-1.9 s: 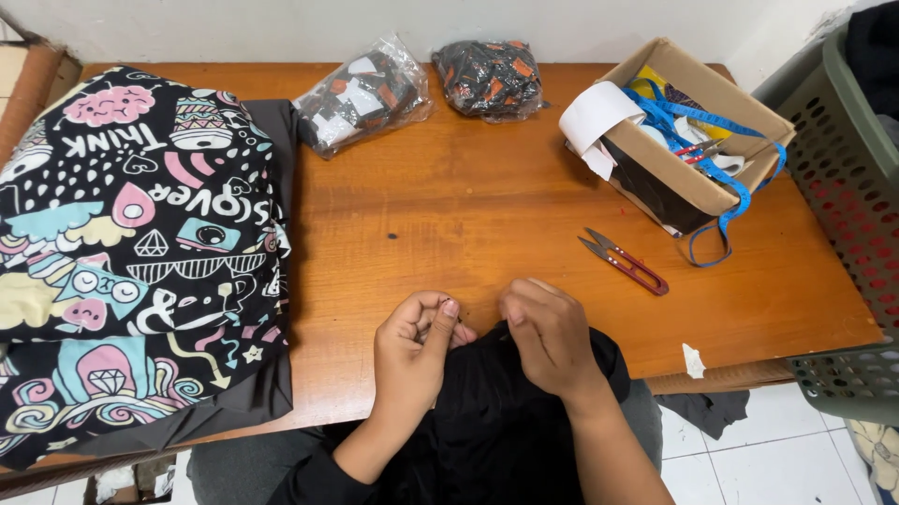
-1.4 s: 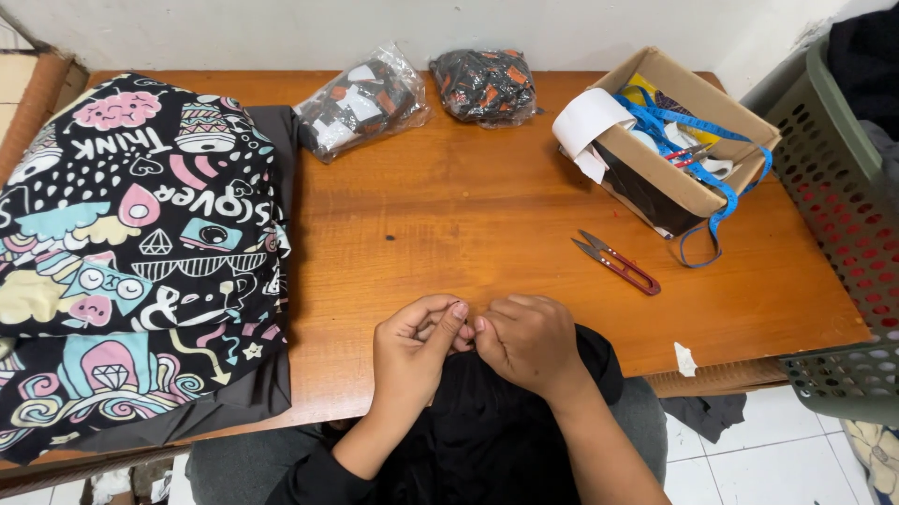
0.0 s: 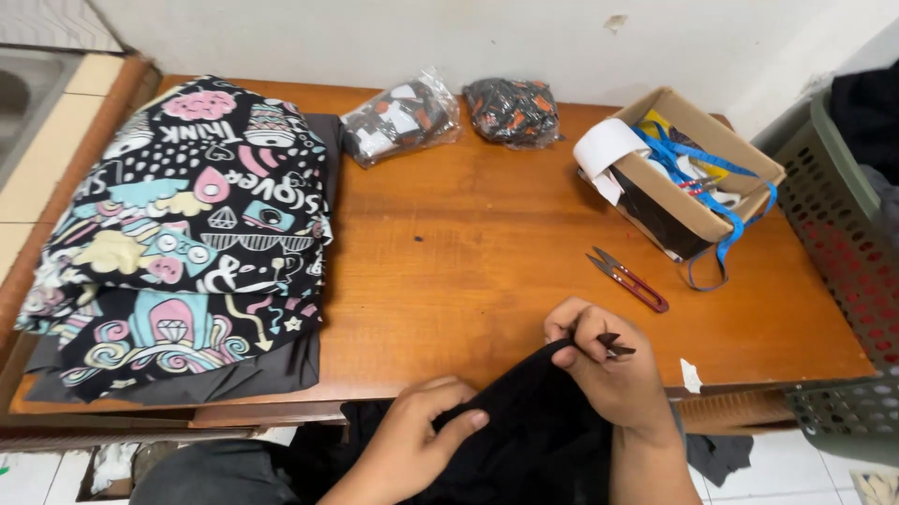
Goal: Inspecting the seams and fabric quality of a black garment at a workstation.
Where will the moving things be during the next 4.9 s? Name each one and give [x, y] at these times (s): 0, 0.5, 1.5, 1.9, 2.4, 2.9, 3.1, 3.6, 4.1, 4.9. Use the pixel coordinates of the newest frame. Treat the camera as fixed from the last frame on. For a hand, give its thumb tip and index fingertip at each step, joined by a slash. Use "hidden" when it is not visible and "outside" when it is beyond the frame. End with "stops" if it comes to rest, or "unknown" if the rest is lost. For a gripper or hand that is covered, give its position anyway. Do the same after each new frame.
black garment: [527, 442] [467, 288] [452, 233] [474, 221] [481, 222] [475, 221] [474, 216] [469, 219] [473, 223] [474, 225]
black thread snips: [612, 345] [623, 159] [549, 175] [563, 162] [566, 164] [554, 144] [536, 145] [514, 159] stops
left hand: [482, 406]/[477, 415] [360, 92]/[338, 134] [478, 184]/[477, 151] [491, 164]/[481, 175] [487, 167]/[490, 193] [484, 158]/[490, 181] [488, 157]/[483, 181] [490, 159]/[447, 182] [488, 162]/[460, 189] [489, 161]/[486, 192]
right hand: [551, 347]/[599, 360] [576, 120]/[625, 167] [518, 159]/[546, 180] [529, 151]/[563, 167] [527, 151]/[560, 171] [553, 154]/[548, 152] [550, 141]/[538, 144] [521, 161]/[507, 147] [516, 164]/[506, 154] [512, 164]/[503, 154]

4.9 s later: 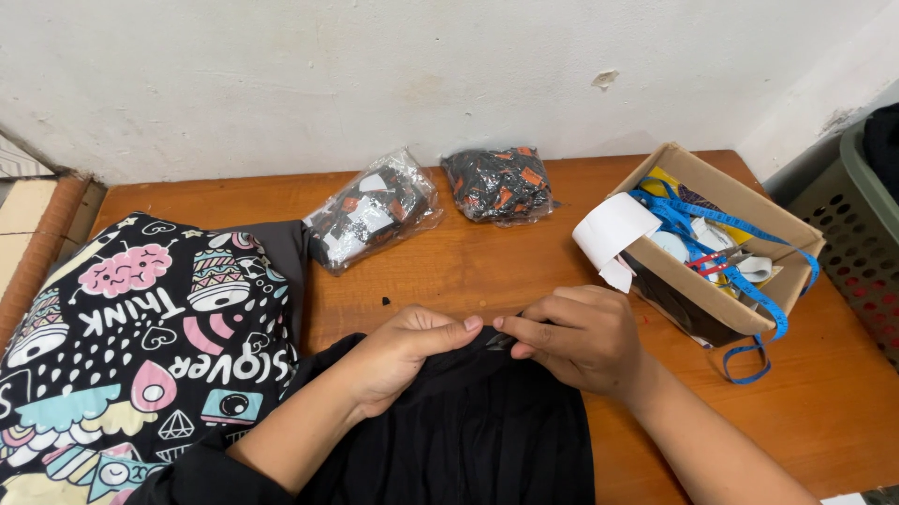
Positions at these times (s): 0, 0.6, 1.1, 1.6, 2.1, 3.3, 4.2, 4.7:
black thread snips: [507, 341] [504, 338] [500, 339] [498, 337] [501, 336] [498, 338] [549, 314] [559, 318]
left hand: [481, 323]/[482, 365] [479, 320]/[490, 356] [482, 313]/[481, 357] [481, 310]/[479, 358] [482, 312]/[482, 358] [486, 309]/[488, 357] [482, 334]/[484, 342] [471, 347]/[455, 350]
right hand: [511, 348]/[497, 325] [509, 343]/[498, 323] [501, 343]/[483, 318] [501, 342]/[483, 317] [502, 340]/[485, 317] [498, 340]/[486, 320] [510, 320]/[540, 304] [527, 330]/[551, 308]

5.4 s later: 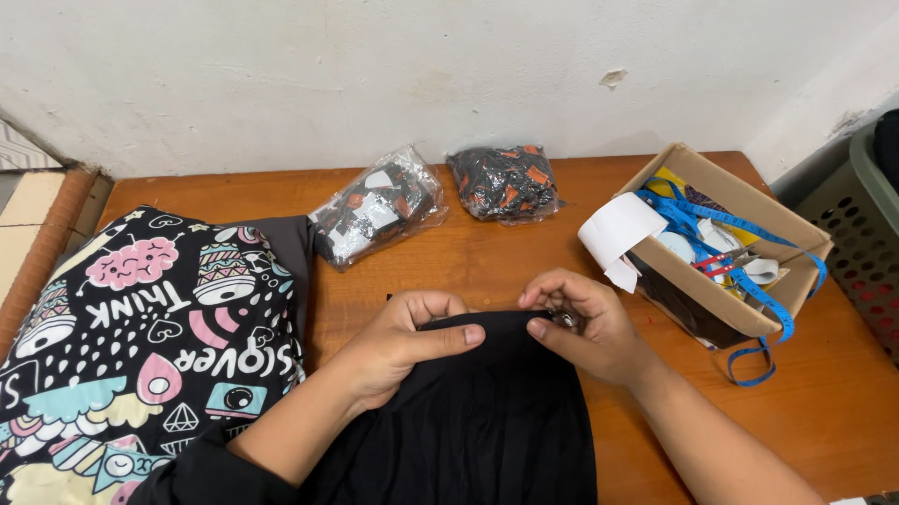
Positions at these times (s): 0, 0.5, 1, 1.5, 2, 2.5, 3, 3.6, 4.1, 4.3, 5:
black thread snips: [562, 318] [532, 331] [520, 326] stops
left hand: [475, 328]/[466, 342] [476, 318]/[485, 313] [472, 311]/[493, 292] [469, 316]/[494, 296] [467, 317]/[494, 296] [470, 320]/[496, 299] [471, 320]/[495, 299] [472, 318]/[495, 297] [468, 318]/[492, 295] stops
right hand: [527, 323]/[521, 301] [525, 336]/[512, 307] [518, 328]/[510, 305] [521, 326]/[508, 309] [521, 330]/[507, 316] [515, 334]/[501, 317] [514, 334]/[501, 316] [514, 335]/[499, 318] [522, 326]/[507, 312] stops

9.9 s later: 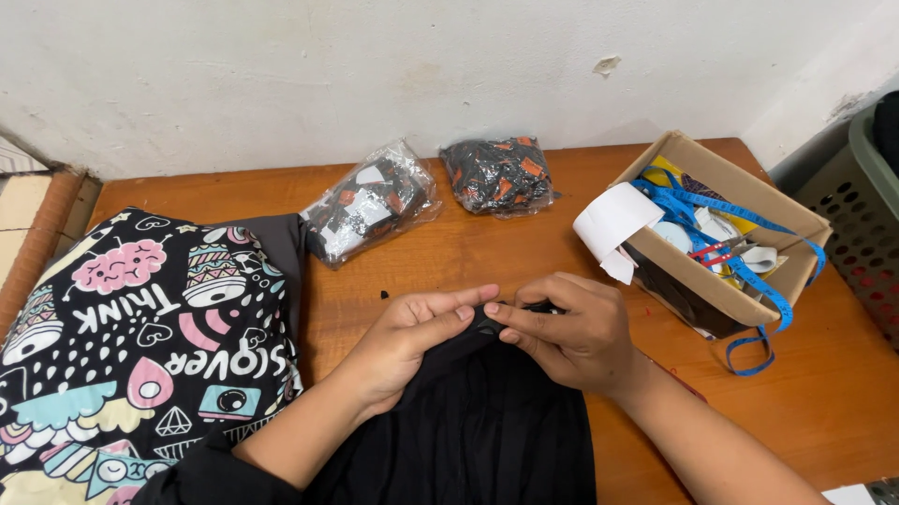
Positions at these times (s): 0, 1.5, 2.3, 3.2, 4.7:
black thread snips: [496, 328] [499, 329] [496, 331] [538, 318] [563, 303]
left hand: [470, 311]/[492, 290] [471, 313]/[493, 291] [475, 312]/[496, 292] [473, 311]/[496, 282] [469, 309]/[479, 311]
right hand: [501, 324]/[484, 307] [503, 324]/[484, 313] [498, 325]/[480, 312] [513, 325]/[503, 294] [519, 279]/[512, 291]

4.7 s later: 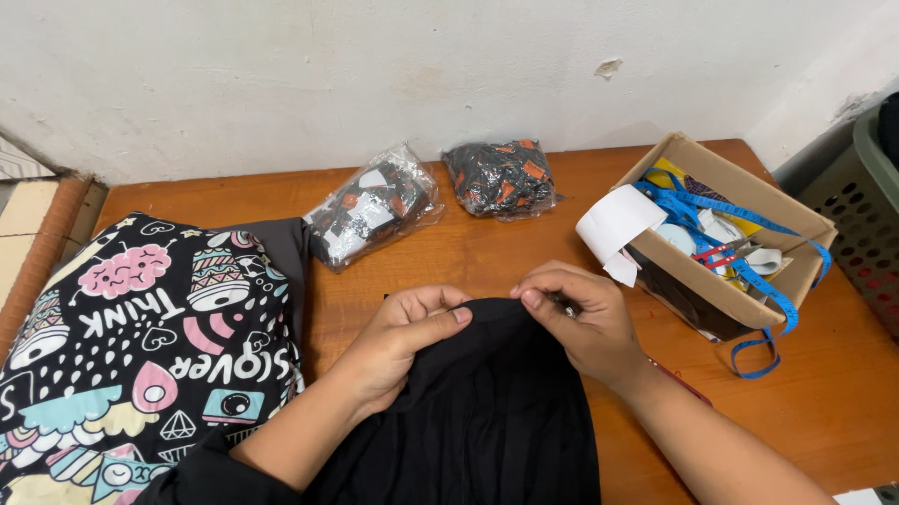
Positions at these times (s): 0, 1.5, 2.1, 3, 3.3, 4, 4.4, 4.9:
black thread snips: [566, 307] [571, 313] [548, 323] [523, 338] stops
left hand: [471, 314]/[481, 316] [482, 352]/[428, 338] [473, 318]/[440, 326] [486, 338]/[505, 311] [486, 338]/[508, 308] stops
right hand: [522, 284]/[514, 296] [537, 299]/[526, 311] [573, 298]/[562, 322] [547, 314]/[558, 332] [545, 312]/[558, 334] [541, 311]/[555, 335] [538, 312]/[552, 338] [540, 304]/[558, 335]

